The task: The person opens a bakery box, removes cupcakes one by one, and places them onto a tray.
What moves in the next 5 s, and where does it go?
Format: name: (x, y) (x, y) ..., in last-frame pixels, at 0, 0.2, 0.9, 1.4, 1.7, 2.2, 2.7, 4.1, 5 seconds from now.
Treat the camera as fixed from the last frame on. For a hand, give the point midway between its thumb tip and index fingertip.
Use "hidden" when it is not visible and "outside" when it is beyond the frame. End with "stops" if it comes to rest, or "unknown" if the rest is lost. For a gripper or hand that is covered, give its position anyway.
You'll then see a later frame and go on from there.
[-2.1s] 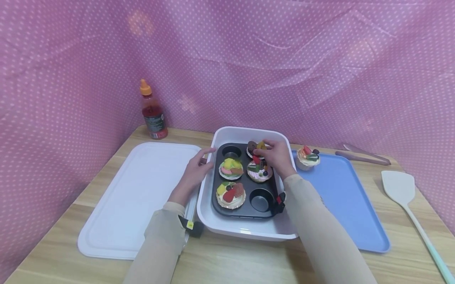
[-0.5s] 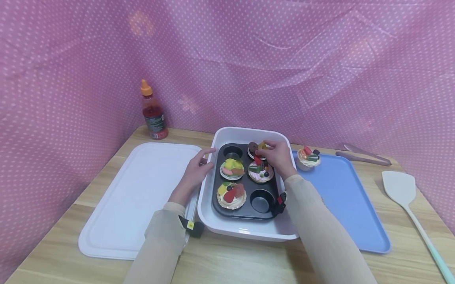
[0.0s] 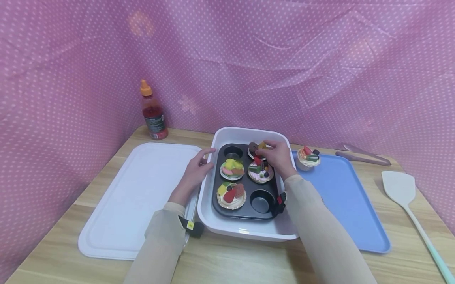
right hand: (257, 147) (257, 147) (258, 147) (258, 147) (258, 147) (258, 147) (259, 145) (258, 144) (265, 138)

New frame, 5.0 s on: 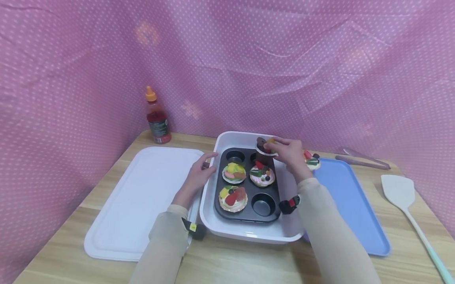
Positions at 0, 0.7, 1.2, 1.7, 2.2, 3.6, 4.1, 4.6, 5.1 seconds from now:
chocolate cupcake with brown and mixed fruit toppings: (266, 151) (297, 146) (317, 152) (330, 156) (334, 159) (336, 166) stops
right hand: (266, 142) (300, 136) (321, 143) (333, 147) (338, 149) (341, 159) stops

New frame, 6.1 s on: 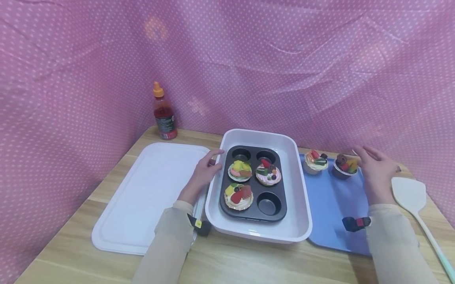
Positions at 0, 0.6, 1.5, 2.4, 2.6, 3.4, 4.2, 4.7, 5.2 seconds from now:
right hand: (356, 146) (334, 136) (287, 126) (244, 145) (240, 149) (235, 162) (234, 167) stops

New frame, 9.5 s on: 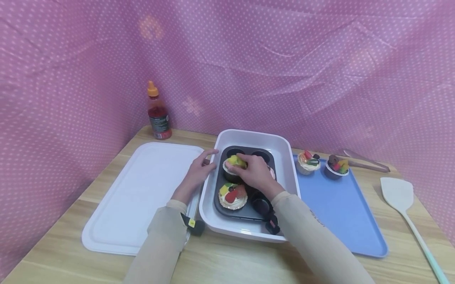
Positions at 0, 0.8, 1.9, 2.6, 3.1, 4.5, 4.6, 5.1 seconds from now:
cupcake with yellow fruit topping: (235, 167) (238, 163) (254, 155) (264, 147) (283, 147) (336, 165) (336, 167) (328, 173)
right hand: (229, 159) (233, 155) (248, 148) (259, 140) (278, 138) (331, 156) (329, 158) (319, 165)

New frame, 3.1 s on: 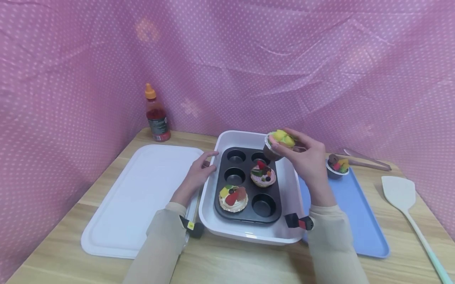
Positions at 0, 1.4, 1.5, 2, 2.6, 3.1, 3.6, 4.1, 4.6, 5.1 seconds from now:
cupcake with yellow fruit topping: (279, 145) (334, 163) (333, 165) (326, 172) (319, 178) (317, 182) (317, 184) (317, 185) (317, 184) (325, 184)
right hand: (275, 137) (330, 155) (328, 156) (319, 164) (311, 170) (307, 175) (308, 177) (307, 177) (310, 174) (313, 160)

